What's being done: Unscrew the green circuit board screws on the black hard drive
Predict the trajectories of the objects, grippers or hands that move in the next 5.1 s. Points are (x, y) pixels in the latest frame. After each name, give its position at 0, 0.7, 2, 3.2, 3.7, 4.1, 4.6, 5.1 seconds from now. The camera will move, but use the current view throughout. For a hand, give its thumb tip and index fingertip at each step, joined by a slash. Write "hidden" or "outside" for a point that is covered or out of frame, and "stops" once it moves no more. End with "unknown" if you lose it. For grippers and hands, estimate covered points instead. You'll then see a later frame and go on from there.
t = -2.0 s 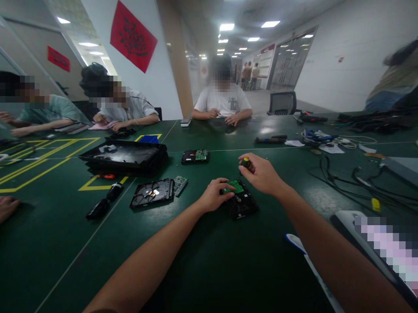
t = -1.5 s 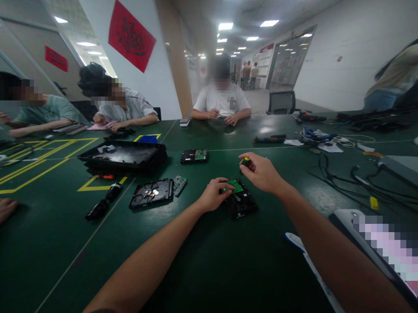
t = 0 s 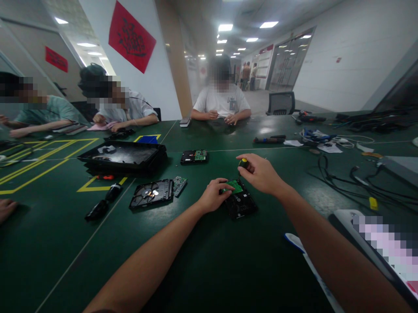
right hand: (240, 168)/(236, 160) (240, 170)/(237, 161) (240, 162)/(233, 162) stops

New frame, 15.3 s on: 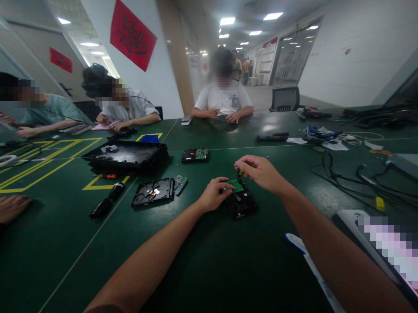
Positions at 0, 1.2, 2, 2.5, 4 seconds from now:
yellow and black screwdriver: (240, 172) (240, 168) (240, 171) (240, 169) (251, 171)
right hand: (238, 163)/(236, 168) (239, 159)/(236, 164) (238, 161)/(235, 165) (238, 160)/(234, 165) (250, 159)/(246, 165)

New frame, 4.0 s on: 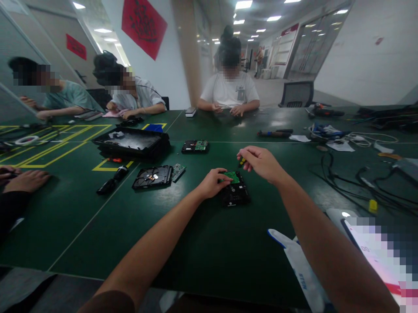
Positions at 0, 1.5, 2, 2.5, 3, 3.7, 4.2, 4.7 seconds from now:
yellow and black screwdriver: (242, 163) (290, 159) (289, 156) (257, 157) (258, 151) (251, 154) stops
right hand: (241, 151)/(237, 157) (302, 157)/(297, 157) (301, 152)/(294, 152) (264, 141)/(257, 149) (263, 132)/(258, 141) (251, 140)/(250, 148) (252, 142)/(251, 149) (249, 145)/(248, 152)

